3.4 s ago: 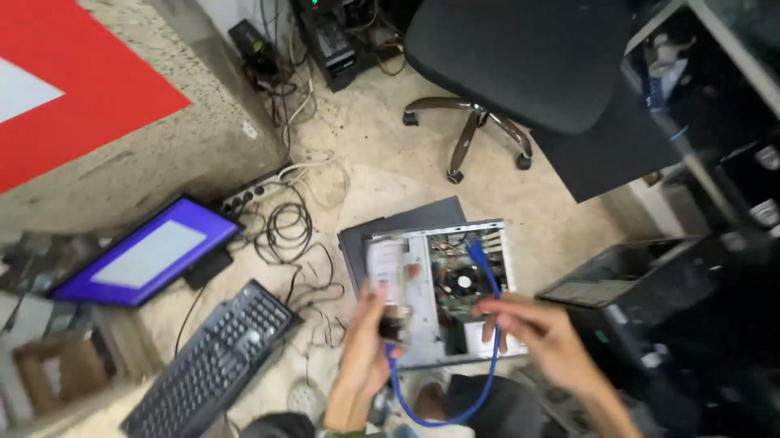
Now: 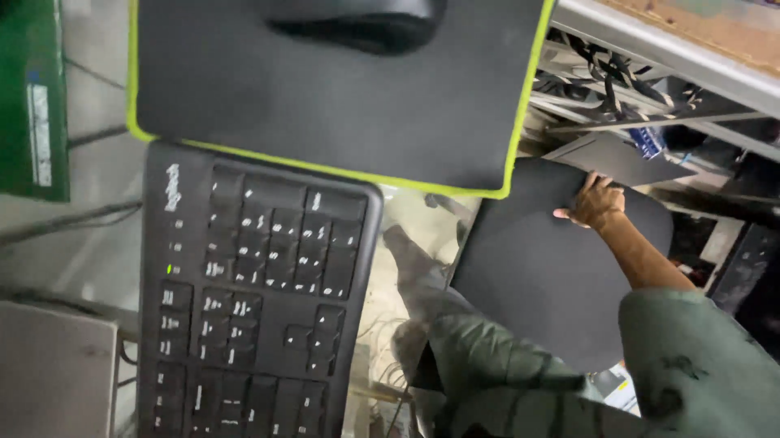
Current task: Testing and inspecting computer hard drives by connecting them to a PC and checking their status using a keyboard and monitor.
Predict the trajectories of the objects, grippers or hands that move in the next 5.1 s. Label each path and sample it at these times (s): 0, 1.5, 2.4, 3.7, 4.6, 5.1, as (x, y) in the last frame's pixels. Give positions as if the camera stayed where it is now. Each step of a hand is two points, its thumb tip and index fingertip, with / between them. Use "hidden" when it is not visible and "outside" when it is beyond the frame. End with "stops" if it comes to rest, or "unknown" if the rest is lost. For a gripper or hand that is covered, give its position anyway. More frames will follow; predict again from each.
hard drive in clear enclosure: hidden (413, 307) (400, 284) (311, 167) (315, 175) (324, 191)
blue USB cable: hidden (539, 248) (532, 196) (409, 99) (338, 121) (354, 134)
black office chair: (561, 268) (530, 185) stops
left hand: (359, 421)/(343, 406) (413, 310)/(392, 298) (393, 271)/(378, 283) (300, 189)/(298, 195) (322, 179)/(329, 179) (360, 219)/(337, 213)
right hand: (556, 213)/(596, 171) (481, 169)/(467, 155) (448, 131)/(442, 131) (445, 129)/(439, 125) (310, 95)/(320, 88) (325, 79)/(314, 87)

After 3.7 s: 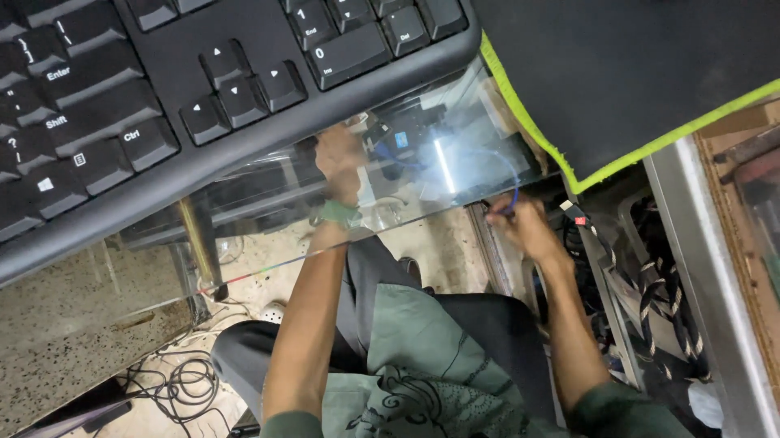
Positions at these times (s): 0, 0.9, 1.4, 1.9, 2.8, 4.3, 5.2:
blue USB cable: (500, 164) (432, 117) (434, 137) (403, 239) stops
left hand: (333, 136)/(325, 140) (359, 149)/(364, 155) (355, 204)/(347, 175) (412, 388)/(423, 303) unknown
right hand: (487, 223)/(487, 216) (427, 88)/(437, 94) (454, 86)/(438, 85) (449, 205)/(469, 161) outside outside (33, 334)/(18, 194)

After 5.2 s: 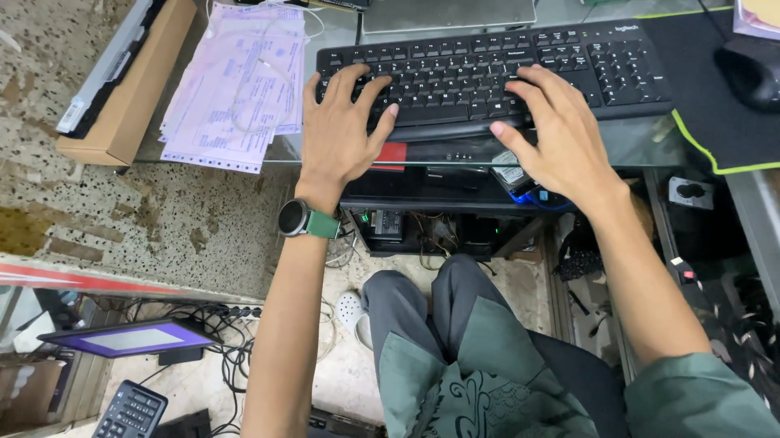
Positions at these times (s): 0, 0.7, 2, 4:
black computer mouse: (747, 75) (760, 56) (763, 67) (753, 65)
left hand: (394, 106)/(388, 81) (393, 103)/(384, 83) (391, 103)/(382, 84) (381, 97)/(372, 82)
right hand: (497, 125)/(512, 84) (731, 56)/(753, 25) (741, 71)/(753, 49) (740, 64)/(745, 44)

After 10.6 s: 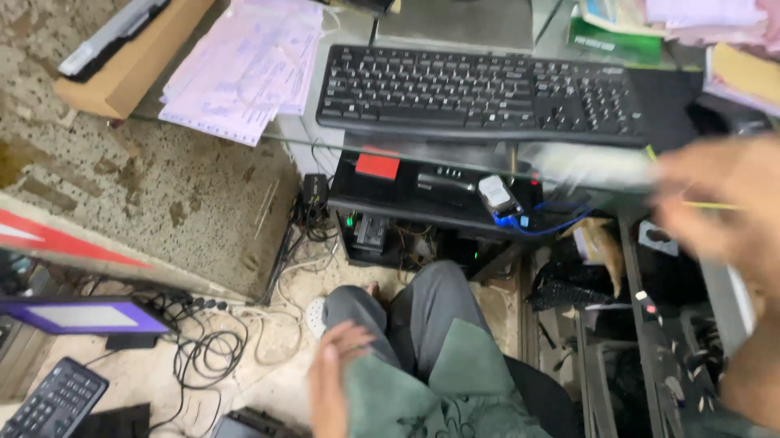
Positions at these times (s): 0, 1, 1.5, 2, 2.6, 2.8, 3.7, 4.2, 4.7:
hard drive with yellow label: hidden (440, 365) (437, 381) (438, 389) (431, 396) (433, 398) (437, 392) (437, 380) (437, 380)
left hand: (324, 349)/(349, 331) (440, 402)/(418, 371) (395, 386)/(407, 361) (397, 383)/(415, 367) (385, 382)/(411, 368) (385, 383)/(412, 370) (398, 380)/(415, 365) (439, 395)/(420, 354) (430, 393)/(423, 356)

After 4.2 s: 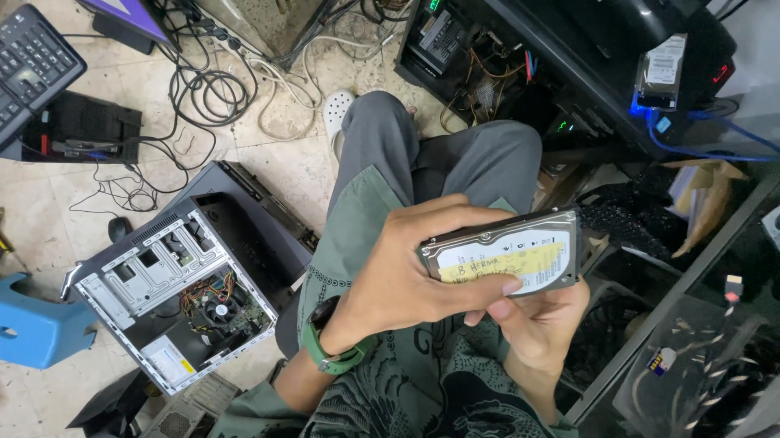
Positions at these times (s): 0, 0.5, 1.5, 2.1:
hard drive with yellow label: (502, 257) (505, 258) (498, 257) (459, 249)
left hand: (515, 284)/(515, 220) (512, 280)/(520, 225) (456, 235)/(496, 214) (400, 240)/(480, 226)
right hand: (498, 299)/(501, 264) (496, 297)/(499, 263) (495, 294)/(507, 247) (477, 267)/(473, 277)

